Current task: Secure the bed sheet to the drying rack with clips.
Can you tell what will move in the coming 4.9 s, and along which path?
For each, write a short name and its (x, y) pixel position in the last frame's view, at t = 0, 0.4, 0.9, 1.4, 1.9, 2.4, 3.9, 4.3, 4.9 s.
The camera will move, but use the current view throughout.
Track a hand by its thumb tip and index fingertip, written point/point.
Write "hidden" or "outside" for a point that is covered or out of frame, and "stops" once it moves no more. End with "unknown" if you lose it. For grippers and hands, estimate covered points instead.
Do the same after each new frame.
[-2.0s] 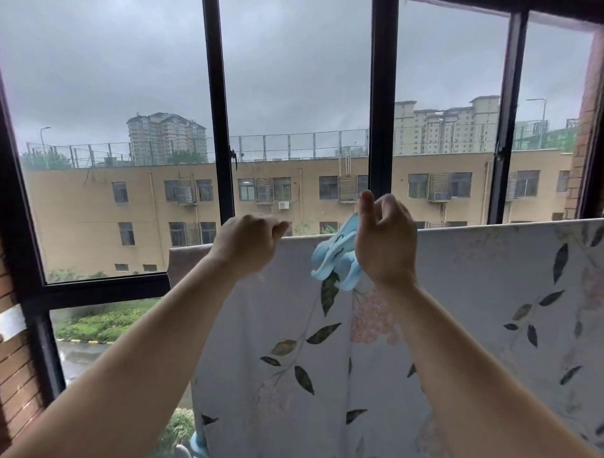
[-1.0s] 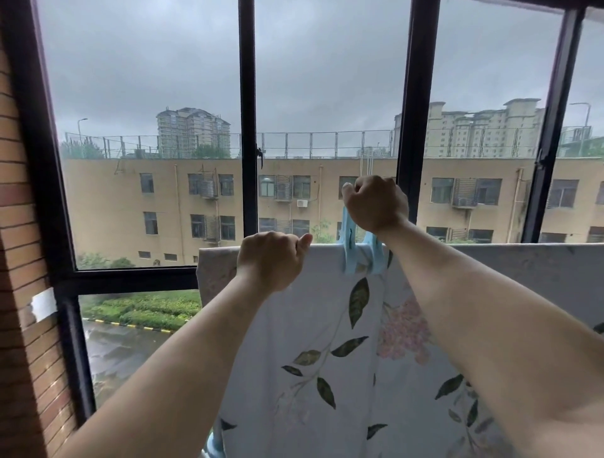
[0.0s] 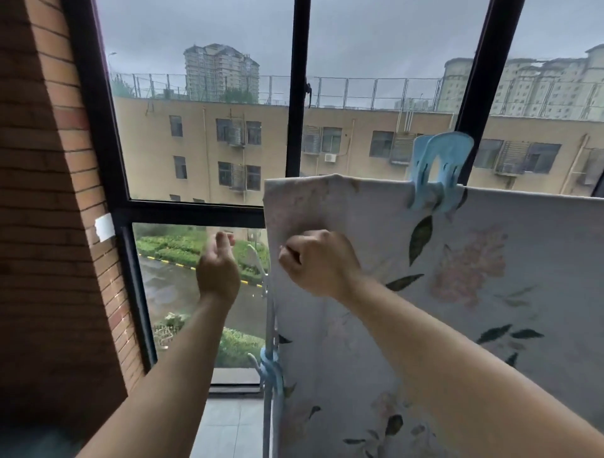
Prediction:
large light blue plastic clip: (271, 372) (257, 365) (272, 367) (263, 375) (266, 374) (310, 363) outside outside outside
left hand: (218, 231)/(234, 238) (261, 346)/(264, 342) (261, 354)/(267, 341) (243, 354)/(251, 334) (244, 355)/(249, 343) (270, 286)/(284, 289) outside outside outside
right hand: (287, 242)/(302, 261) (261, 376)/(263, 372) (256, 377)/(306, 353) (245, 397)/(283, 381) (268, 389)/(285, 383) (317, 383)/(321, 355) outside outside outside

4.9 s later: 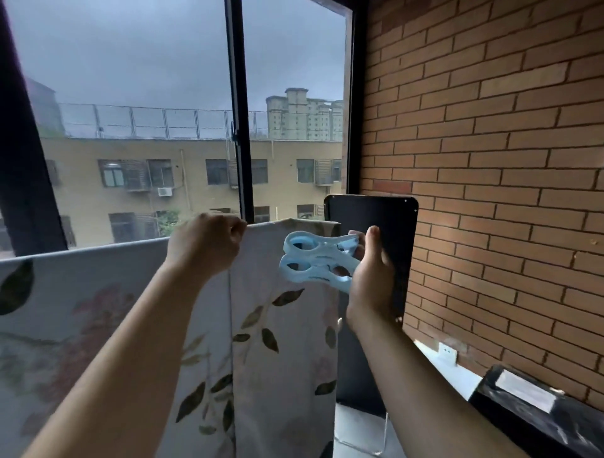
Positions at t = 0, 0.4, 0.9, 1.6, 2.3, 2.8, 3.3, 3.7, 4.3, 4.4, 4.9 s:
large light blue plastic clip: (321, 261) (301, 249) (273, 239) (268, 246) (270, 243) (268, 243) (267, 241) (267, 239) (277, 209) (276, 213) (271, 211)
left hand: (240, 219)/(239, 230) (235, 223)/(231, 240) (239, 233)/(233, 246) (227, 230)/(231, 237) (241, 232)/(238, 224) (249, 228)/(246, 219) (246, 228)/(234, 238) (245, 223)/(235, 237) (245, 232)/(244, 232) (247, 238)/(243, 237) (243, 240)/(235, 240)
right hand: (377, 230)/(354, 233) (343, 205)/(324, 212) (293, 186)/(286, 194) (261, 181)/(268, 214) (263, 176)/(270, 207) (262, 178)/(270, 209) (262, 171)/(270, 208) (260, 167)/(270, 206) (245, 148)/(276, 165) (238, 158)/(270, 174) (248, 141)/(247, 175)

